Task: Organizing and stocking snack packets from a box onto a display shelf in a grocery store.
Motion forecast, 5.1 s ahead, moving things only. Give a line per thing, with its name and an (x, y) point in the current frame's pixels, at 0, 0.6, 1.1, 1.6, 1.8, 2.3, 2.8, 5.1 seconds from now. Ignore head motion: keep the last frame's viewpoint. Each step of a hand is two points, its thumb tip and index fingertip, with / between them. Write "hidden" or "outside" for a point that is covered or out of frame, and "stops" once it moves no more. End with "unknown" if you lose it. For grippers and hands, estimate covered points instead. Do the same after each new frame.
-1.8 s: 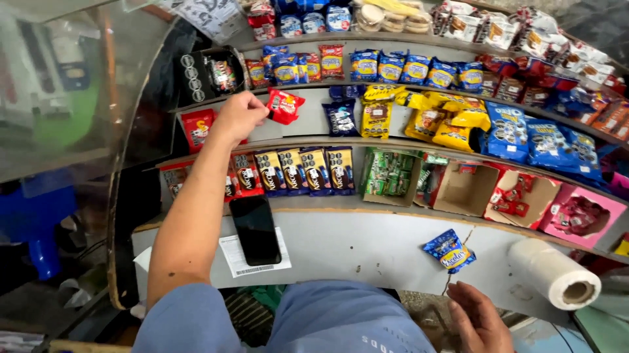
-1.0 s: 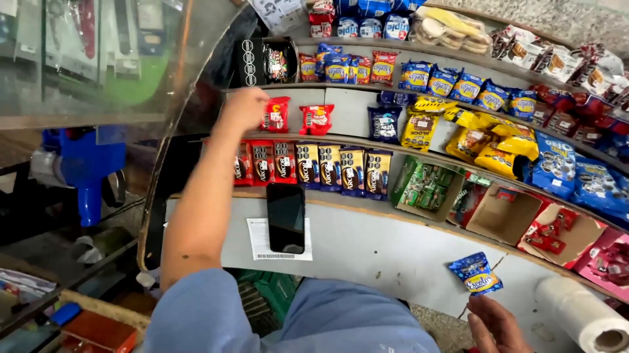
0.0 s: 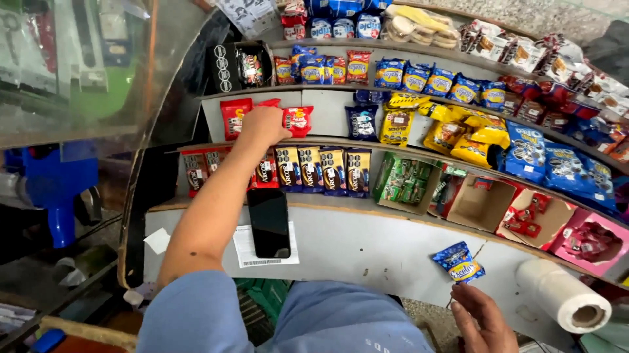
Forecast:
navy snack packet: (370, 96) (365, 98) (342, 96) (333, 119) (336, 122) (332, 134) stops
left hand: (295, 135)/(277, 133) (356, 101)/(357, 93) (325, 97)/(327, 102) (307, 115)/(332, 118) (316, 117)/(342, 112) (366, 236)/(388, 222) outside/(346, 339) unknown
right hand: (454, 304)/(460, 286) (460, 318)/(467, 300) (460, 317)/(467, 299) (469, 315)/(474, 297) (467, 316)/(474, 296) (461, 323)/(465, 300) (436, 352)/(434, 329) unknown

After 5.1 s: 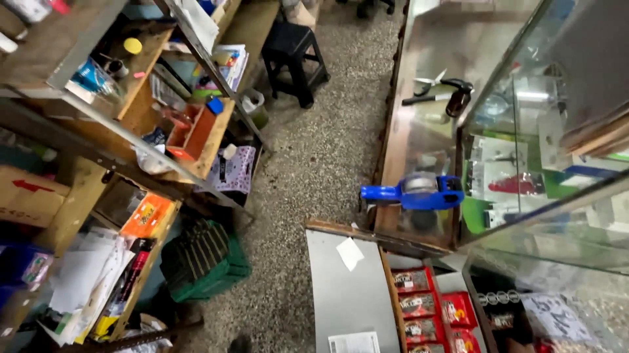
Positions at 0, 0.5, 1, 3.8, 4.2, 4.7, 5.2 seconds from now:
black Rocklets candy box: (503, 316) outside outside (350, 343) outside outside outside

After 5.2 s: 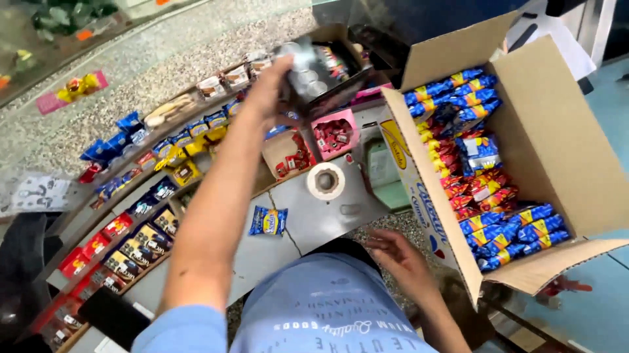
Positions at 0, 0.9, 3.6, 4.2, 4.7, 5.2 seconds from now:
left hand: (293, 60)/(296, 73) (384, 79)/(379, 102) unknown
right hand: (376, 252)/(373, 233) (381, 257)/(381, 243) (227, 349)/(217, 313) outside/(179, 313) (186, 339)/(167, 302) (195, 303)/(184, 271)

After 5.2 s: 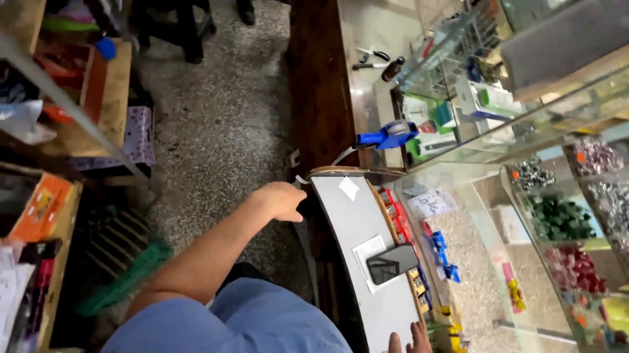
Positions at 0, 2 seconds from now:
left hand: (300, 219)/(299, 201) (283, 147)/(276, 148)
right hand: (394, 328)/(415, 326) (436, 267)/(438, 273)

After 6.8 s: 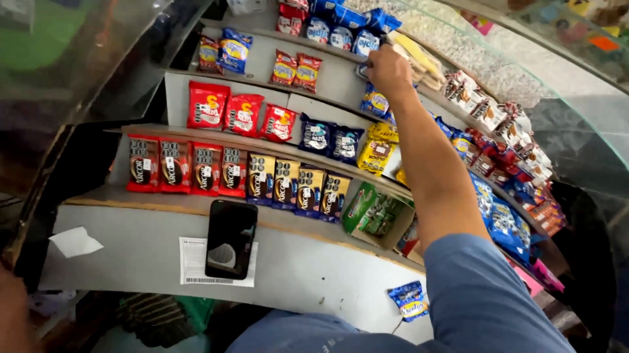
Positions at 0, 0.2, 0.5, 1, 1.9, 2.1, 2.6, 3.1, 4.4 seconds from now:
blue Escolar packet: (364, 71) (379, 71) (344, 192) (318, 181) (328, 175) (330, 171) (350, 171) (355, 194) (375, 196)
blue Escolar packet: hidden hidden (396, 96) (396, 96) (398, 89) (423, 103) (410, 210) (371, 205) (390, 192)
right hand: (371, 65)/(373, 67) (393, 80)/(391, 79) (372, 216)/(367, 208) (418, 98)/(422, 91) (402, 89)/(397, 92) (429, 112)/(427, 104) (425, 184)/(428, 184) (387, 200)/(388, 199) (393, 191)/(405, 195)

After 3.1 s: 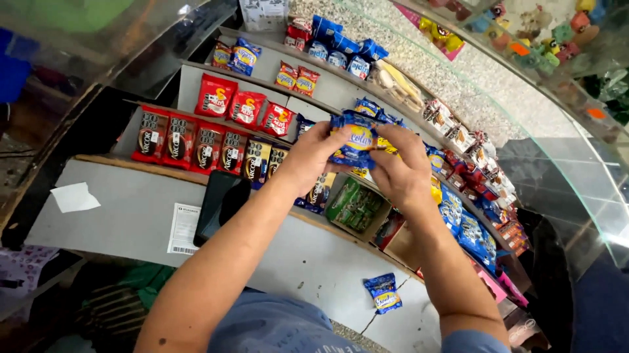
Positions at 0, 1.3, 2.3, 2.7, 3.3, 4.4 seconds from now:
blue Escolar packet: (344, 149) (361, 163) (449, 139) (441, 139) (439, 142) (445, 144)
blue Escolar packet: (358, 137) (374, 153) (451, 136) (442, 136) (440, 139) (448, 142)
left hand: (351, 126)/(349, 132) (366, 161)/(354, 137) (344, 212)/(345, 197) (252, 284)/(262, 264) (233, 294)/(244, 274) (233, 285)/(239, 265)
right hand: (370, 156)/(371, 154) (376, 165)/(387, 170) (453, 153)/(459, 135) (446, 150)/(448, 134) (447, 151)/(446, 140) (428, 159)/(440, 165)

